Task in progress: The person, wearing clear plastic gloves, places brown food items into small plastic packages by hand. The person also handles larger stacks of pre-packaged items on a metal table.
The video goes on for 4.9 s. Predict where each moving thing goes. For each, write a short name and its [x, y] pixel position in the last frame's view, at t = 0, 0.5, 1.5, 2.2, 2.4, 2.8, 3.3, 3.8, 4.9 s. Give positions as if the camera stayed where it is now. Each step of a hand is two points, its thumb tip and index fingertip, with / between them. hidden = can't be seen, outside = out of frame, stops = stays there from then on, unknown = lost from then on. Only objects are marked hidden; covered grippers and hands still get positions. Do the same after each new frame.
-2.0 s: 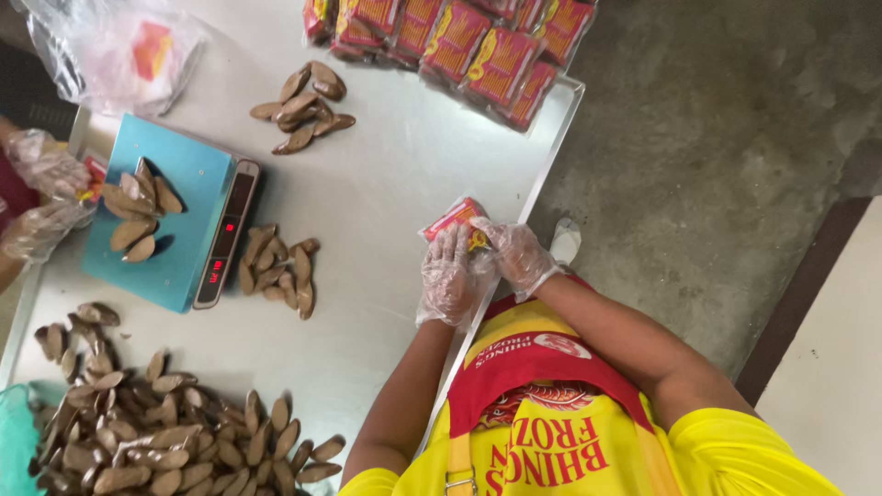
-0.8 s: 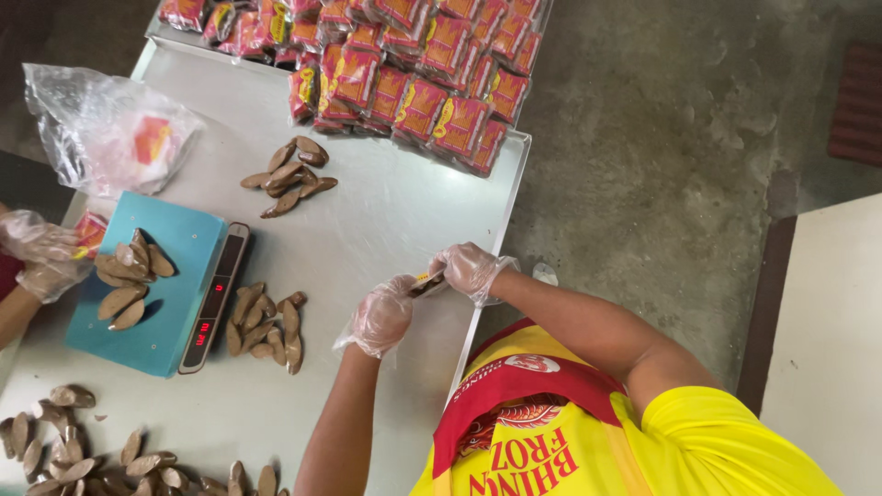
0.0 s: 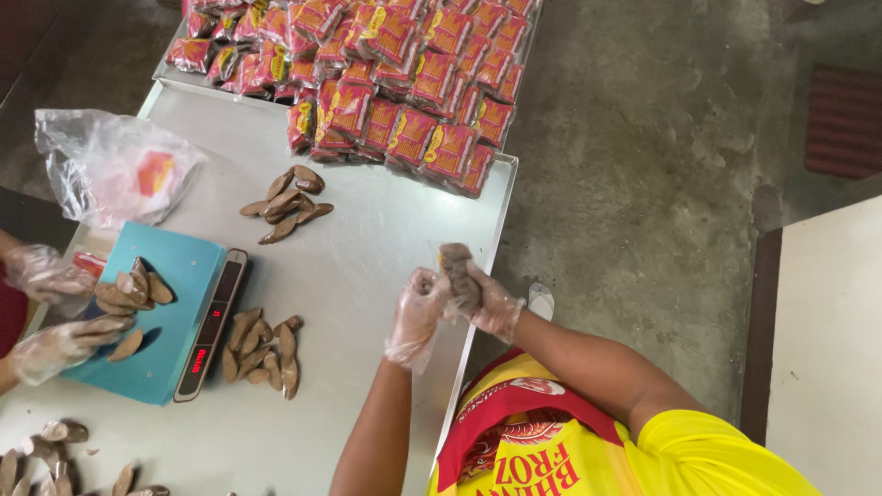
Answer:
filled red sausage package: [459, 277] [477, 348] [458, 348] [455, 293] [455, 219] [463, 135] [458, 71] stops
small pile of brown sausage slices: [262, 351] [262, 351] [262, 351] [262, 351] [262, 351] [262, 351] [262, 351] [262, 351] [304, 422]
left hand: [445, 282]/[441, 290] [443, 325]/[456, 329] [409, 359]/[402, 353] [435, 309]/[416, 294] [437, 236]/[418, 220] [438, 232]/[425, 225] [370, 377]/[364, 379] [280, 360]/[264, 368] [365, 366]/[348, 365]
right hand: [469, 262]/[448, 272] [462, 344]/[443, 346] [444, 348]/[444, 340] [447, 296]/[434, 274] [446, 208]/[433, 176] [448, 179]/[435, 166] [433, 296]/[415, 292] [305, 307]/[292, 294] [367, 368]/[347, 358]

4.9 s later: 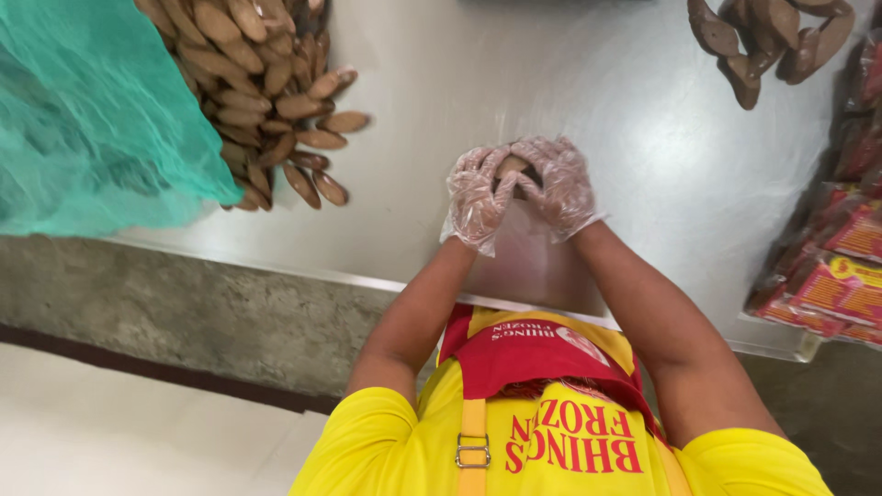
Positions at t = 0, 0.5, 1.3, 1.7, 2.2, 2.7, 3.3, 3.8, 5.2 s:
small pile of brown sausage slices: [517, 175] [484, 251] [467, 221] [454, 200] [452, 209] [453, 207] [454, 205] [462, 209] [440, 165]
left hand: [515, 177]/[505, 148] [484, 256]/[468, 230] [460, 254]/[466, 194] [444, 214]/[452, 173] [434, 212]/[447, 174] [434, 209]/[444, 170] [440, 218]/[450, 175] [469, 132]/[477, 94] outside
right hand: [513, 179]/[516, 147] [486, 265]/[480, 228] [464, 236]/[469, 188] [461, 228]/[462, 187] [454, 228]/[462, 192] [457, 228]/[464, 192] [454, 221]/[460, 183] [473, 223]/[470, 180] [471, 168]/[465, 155]

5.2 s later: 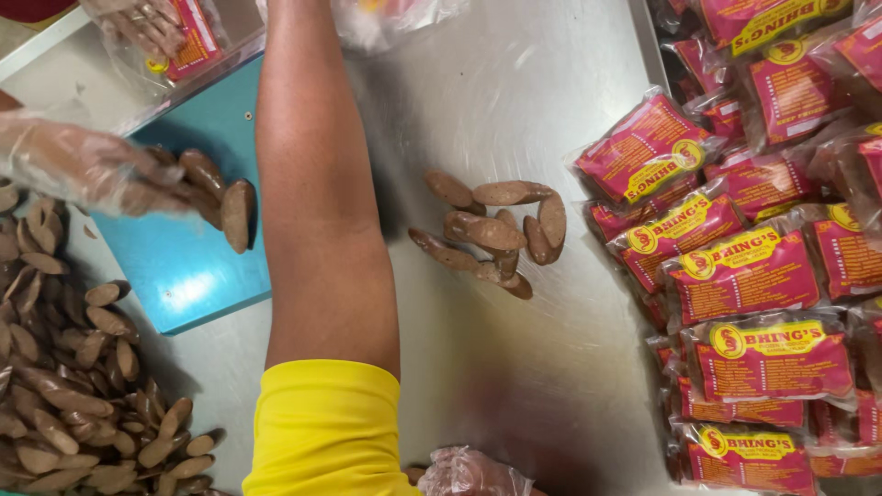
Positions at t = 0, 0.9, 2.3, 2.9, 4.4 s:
small pile of brown sausage slices: [418, 478] [431, 491] outside outside [507, 491]
stack of empty red-labeled packages: hidden hidden outside [405, 494] [397, 472]
left hand: outside [313, 48]/[289, 24] [369, 495]/outside [384, 495]/outside [404, 460]/[392, 452]
right hand: [449, 460]/[436, 459] [454, 487]/[438, 486] outside/[546, 491] outside/[506, 485] outside/[450, 478]

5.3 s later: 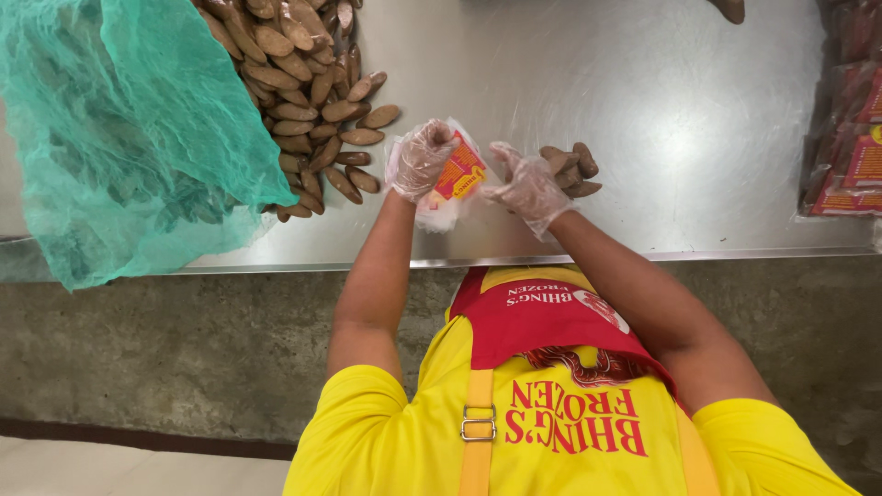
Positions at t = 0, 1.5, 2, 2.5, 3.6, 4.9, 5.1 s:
stack of empty red-labeled packages: [444, 179] [392, 172] stops
clear package with red and yellow label: [459, 168] [568, 163] [521, 172] [405, 244] [435, 221] [521, 160] [521, 155]
empty package with red and yellow label: hidden [338, 193] [344, 184] [348, 185] [297, 159] stops
dark brown sausage slice: hidden hidden hidden [336, 152] [337, 187] [296, 156] [296, 156]
left hand: [457, 140]/[449, 142] [492, 161]/[484, 132] [350, 190]/[317, 162] [348, 186]/[331, 169] [351, 194]/[322, 179] [506, 172]/[502, 158] [506, 151]/[509, 141]
right hand: [484, 192]/[495, 147] [552, 150]/[562, 161] [499, 173]/[507, 169] [418, 252]/[407, 220] [453, 227]/[439, 198] [513, 164]/[523, 167] [514, 176]/[517, 179]

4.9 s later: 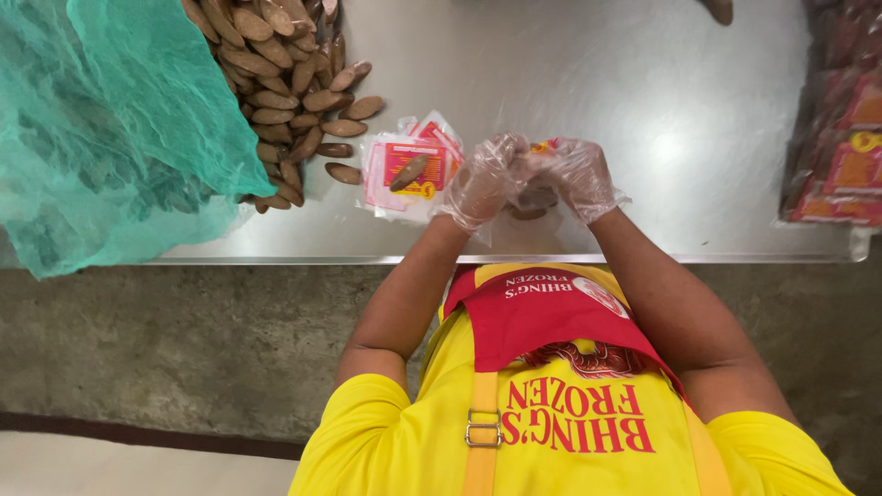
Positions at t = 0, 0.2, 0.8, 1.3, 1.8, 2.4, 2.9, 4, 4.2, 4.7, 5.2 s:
clear package with red and yellow label: [540, 154] [543, 149] [529, 117] [498, 132] [532, 147] [575, 151] [588, 151] [573, 160] stops
brown sausage slice: hidden hidden hidden hidden hidden [456, 138] [523, 185] hidden hidden hidden hidden
brown sausage slice: hidden hidden hidden hidden hidden hidden hidden hidden hidden [459, 167] [493, 184]
left hand: [527, 166]/[523, 151] [530, 145]/[534, 134] [493, 144]/[499, 105] [474, 165]/[475, 151] [405, 139]/[391, 130] [447, 158]/[455, 137] [517, 193]/[526, 207] [428, 157]/[429, 146] [417, 147]/[395, 126] [467, 183]/[442, 166] [496, 199]/[484, 173]
right hand: [530, 157]/[539, 161] [533, 170]/[534, 173] [559, 127]/[580, 87] [523, 148]/[524, 119] [534, 125]/[528, 127] [552, 161]/[546, 151] [557, 163]/[557, 146] [553, 186]/[573, 150] [551, 180]/[571, 151] [559, 182]/[569, 152] [559, 181]/[571, 147]

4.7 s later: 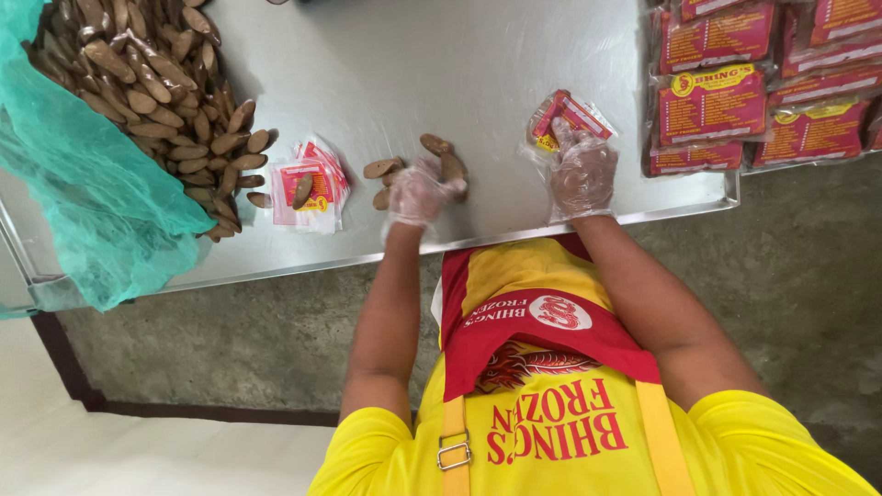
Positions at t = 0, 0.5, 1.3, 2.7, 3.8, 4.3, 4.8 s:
clear package with red and yellow label: [569, 127] [565, 128] [563, 125] [552, 150] [553, 151] [560, 149] [562, 155]
brown sausage slice: [451, 167] [485, 178] [523, 171] hidden hidden hidden hidden
brown sausage slice: hidden hidden hidden [377, 169] [552, 204] hidden hidden
left hand: [461, 182]/[436, 170] [491, 192]/[473, 169] [517, 183]/[502, 174] [391, 190]/[369, 162] [536, 209]/[546, 204] [570, 195]/[570, 193] [536, 207]/[535, 193]
right hand: [555, 156]/[558, 122] [558, 154]/[562, 114] [548, 156]/[553, 127] [577, 170]/[553, 146] [586, 171]/[575, 137] [580, 191]/[571, 161] [569, 193]/[563, 176]

